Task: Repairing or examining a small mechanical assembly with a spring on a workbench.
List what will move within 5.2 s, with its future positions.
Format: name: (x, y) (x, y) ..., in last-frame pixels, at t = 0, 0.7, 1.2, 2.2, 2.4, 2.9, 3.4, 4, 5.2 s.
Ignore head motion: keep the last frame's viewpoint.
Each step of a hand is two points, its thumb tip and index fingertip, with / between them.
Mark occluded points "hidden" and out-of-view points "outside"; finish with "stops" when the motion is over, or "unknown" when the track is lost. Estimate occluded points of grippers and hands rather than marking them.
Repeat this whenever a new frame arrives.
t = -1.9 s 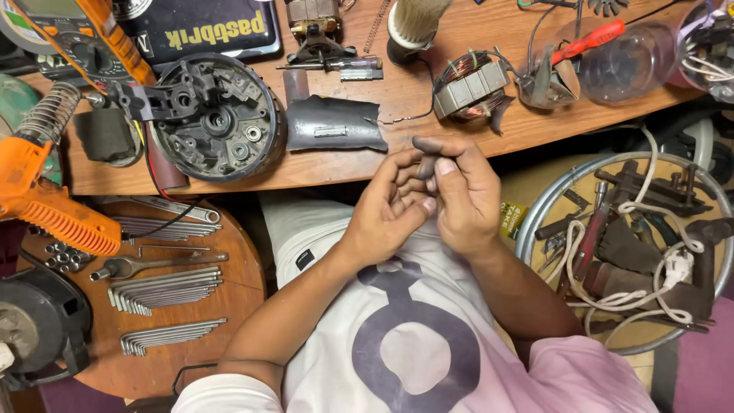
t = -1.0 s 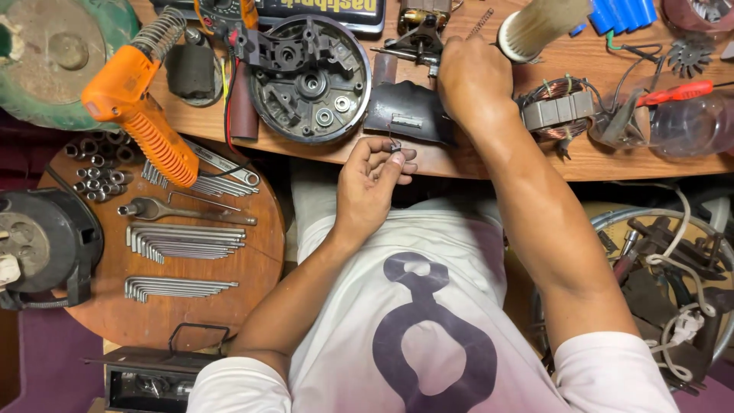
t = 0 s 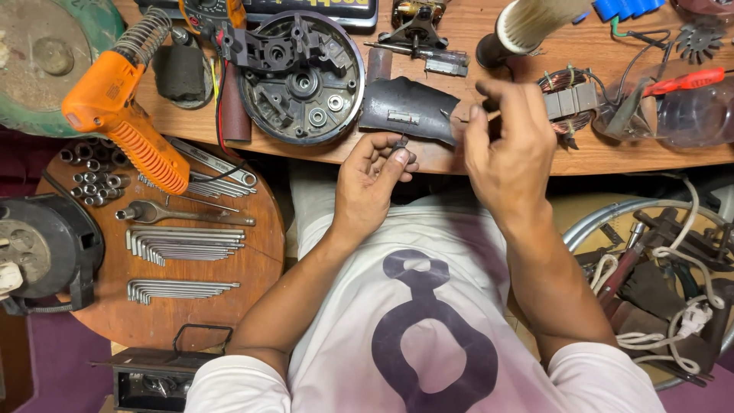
carbon brush with copper lead wire: (400, 145) (392, 162) (397, 166) (394, 159) (393, 165) (398, 170) (399, 169) (399, 169) (407, 174)
thin coil spring: (456, 117) (485, 138) (472, 157) (455, 165) (467, 153) (465, 154) (454, 157) (443, 160) (446, 170)
left hand: (403, 154)/(404, 139) (410, 165)/(410, 154) (416, 169)/(419, 162) (414, 156)/(419, 153) (415, 163)/(419, 158) (422, 172)/(426, 164) (424, 171)/(428, 164) (421, 171)/(424, 154) (428, 180)/(432, 162)
right hand: (479, 107)/(476, 87) (521, 155)/(530, 149) (513, 155)/(521, 144) (489, 155)/(504, 136) (504, 144)/(518, 128) (503, 144)/(516, 129) (489, 148)/(501, 132) (480, 155)/(493, 144) (453, 174)/(452, 162)

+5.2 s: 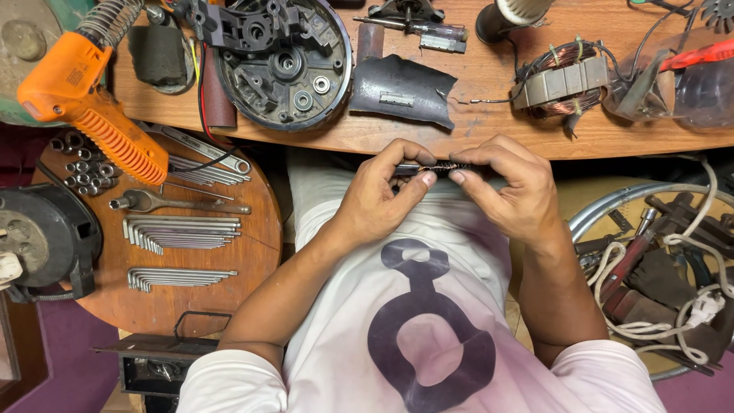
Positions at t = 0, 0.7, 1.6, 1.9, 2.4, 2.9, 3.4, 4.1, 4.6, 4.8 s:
carbon brush with copper lead wire: (407, 170) (402, 173) (393, 163) (407, 166) (418, 171) (415, 172) (406, 172) (330, 142) (351, 142) (374, 139)
thin coil spring: (447, 166) (451, 149) (460, 162) (449, 166) (454, 171) (454, 173) (442, 171) (368, 129) (402, 128) (421, 129)
rectangular metal brush holder: (396, 100) (396, 100) (396, 100) (396, 100) (396, 100) (396, 100) (396, 100) (398, 97) (451, 123) (455, 138)
left hand: (429, 177)/(433, 158) (422, 178)/(423, 173) (406, 171)/(417, 155) (414, 173)/(430, 156) (429, 184)/(429, 171) (424, 185)/(425, 166) (421, 183)/(426, 164) (344, 148)/(345, 131) (369, 144)/(369, 131) (388, 144)/(389, 134)
right hand: (455, 171)/(454, 159) (444, 174)/(445, 171) (482, 165)/(478, 154) (475, 171)/(467, 159) (468, 176)/(464, 163) (462, 178)/(456, 167) (451, 177)/(449, 163) (412, 103)/(415, 89) (452, 133)/(454, 115) (455, 142)/(455, 131)

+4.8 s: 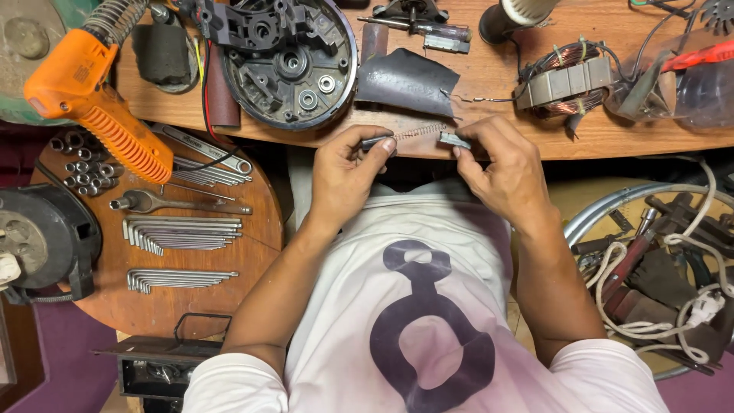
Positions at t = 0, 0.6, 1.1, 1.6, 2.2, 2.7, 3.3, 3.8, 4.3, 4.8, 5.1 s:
carbon brush with copper lead wire: (375, 141) (381, 137) (383, 132) (387, 130) (391, 129) stops
thin coil spring: (422, 131) (428, 138) (437, 137) (437, 137) (426, 139) (402, 144) (407, 146) stops
rectangular metal brush holder: (455, 140) (455, 158) (478, 155) (462, 160) (449, 168) (459, 158) (460, 153) stops
left hand: (389, 146)/(390, 136) (395, 141)/(399, 127) (397, 136)/(389, 124) (392, 136)/(388, 126) (419, 156)/(413, 127) (387, 144)/(388, 133) (394, 142)/(393, 134) (395, 141)/(396, 135) stops
right hand: (455, 144)/(456, 133) (454, 168)/(459, 151) (476, 165)/(479, 148) (463, 169)/(467, 153) (451, 173)/(453, 156) (461, 163)/(464, 149) (458, 160)/(464, 145) (462, 162)/(468, 146) (462, 161)/(468, 145) (468, 166)/(472, 148) (468, 164)/(471, 145)

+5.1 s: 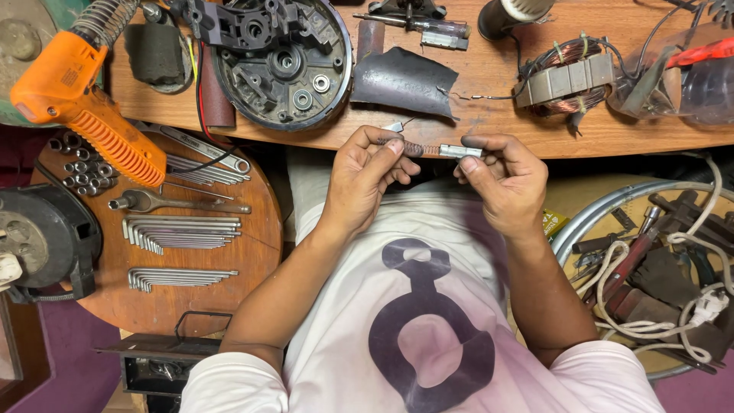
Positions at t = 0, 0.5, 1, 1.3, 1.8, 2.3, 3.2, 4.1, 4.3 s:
rectangular metal brush holder: (460, 151) (462, 152) (461, 153) (460, 155) (459, 155) (458, 154) (458, 158) (446, 167) (439, 168)
left hand: (395, 144)/(397, 138) (403, 151)/(398, 141) (410, 156)/(395, 147) (409, 154)/(394, 148) (418, 157)/(402, 148) (426, 163)/(409, 160) (414, 157)/(398, 147) (422, 165)/(412, 139) (421, 164)/(410, 140)
right hand: (467, 164)/(470, 145) (472, 165)/(474, 145) (470, 165)/(470, 146) (470, 165)/(472, 146) (472, 160)/(464, 144) (474, 158)/(466, 144) (463, 167)/(468, 149) (435, 181)/(445, 152) (426, 180)/(436, 144)

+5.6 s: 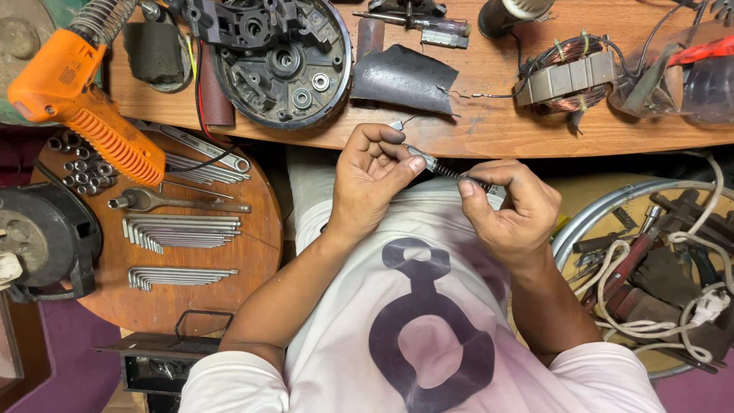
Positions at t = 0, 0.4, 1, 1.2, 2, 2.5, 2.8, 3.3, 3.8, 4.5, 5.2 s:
thin coil spring: (461, 177) (458, 182) (455, 172) (452, 173) (446, 179) hidden hidden hidden hidden hidden hidden
rectangular metal brush holder: (422, 159) (422, 162) (427, 157) (423, 154) (429, 160) (433, 164) (431, 166) (447, 176) (436, 165) (444, 174) (448, 168)
left hand: (421, 162)/(401, 136) (424, 166)/(397, 143) (418, 156)/(401, 132) (415, 153)/(400, 133) (422, 158)/(412, 138) (425, 161)/(416, 144) (427, 165)/(417, 147) (452, 185)/(436, 165) (440, 173)/(428, 160) (435, 182)/(422, 174) (442, 184)/(435, 173)
right hand: (467, 177)/(473, 179) (445, 180)/(450, 169) (457, 180)/(463, 168) (455, 182)/(462, 171) (454, 186)/(456, 173) (454, 181)/(461, 169) (449, 184)/(456, 173) (458, 173)/(461, 164) (460, 172)/(483, 157) (448, 178)/(457, 166) (454, 166)/(471, 153)

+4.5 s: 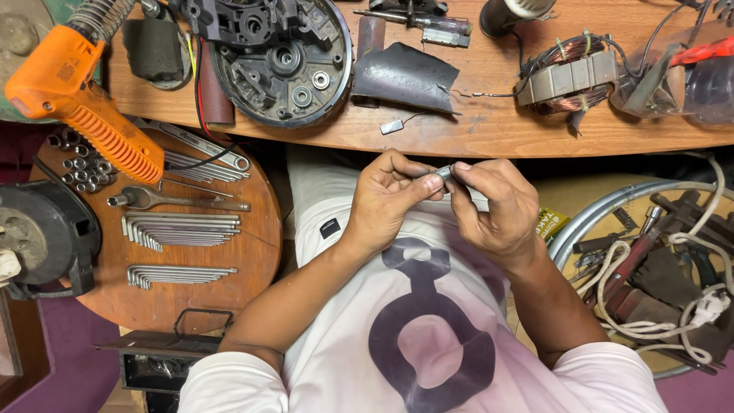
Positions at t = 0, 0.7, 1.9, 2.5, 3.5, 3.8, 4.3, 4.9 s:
carbon brush with copper lead wire: (392, 126) (392, 126) hidden (419, 183) (398, 174) (404, 182) (400, 183) (385, 153)
rectangular metal brush holder: (444, 173) (448, 167) (485, 145) (477, 144) (442, 127) stops
left hand: (435, 180)/(422, 172) (442, 183)/(435, 171) (411, 117)/(410, 117) (448, 175)/(448, 170) (429, 167)/(431, 164) (436, 179)/(436, 177) (431, 180)/(431, 180) (395, 157)/(401, 147)
right hand: (448, 177)/(457, 165) (455, 164)/(472, 152) (505, 140)/(517, 124) (496, 141)/(506, 123) (438, 166)/(446, 141) (453, 175)/(449, 184) (444, 179)/(446, 177) (461, 136)/(461, 138)

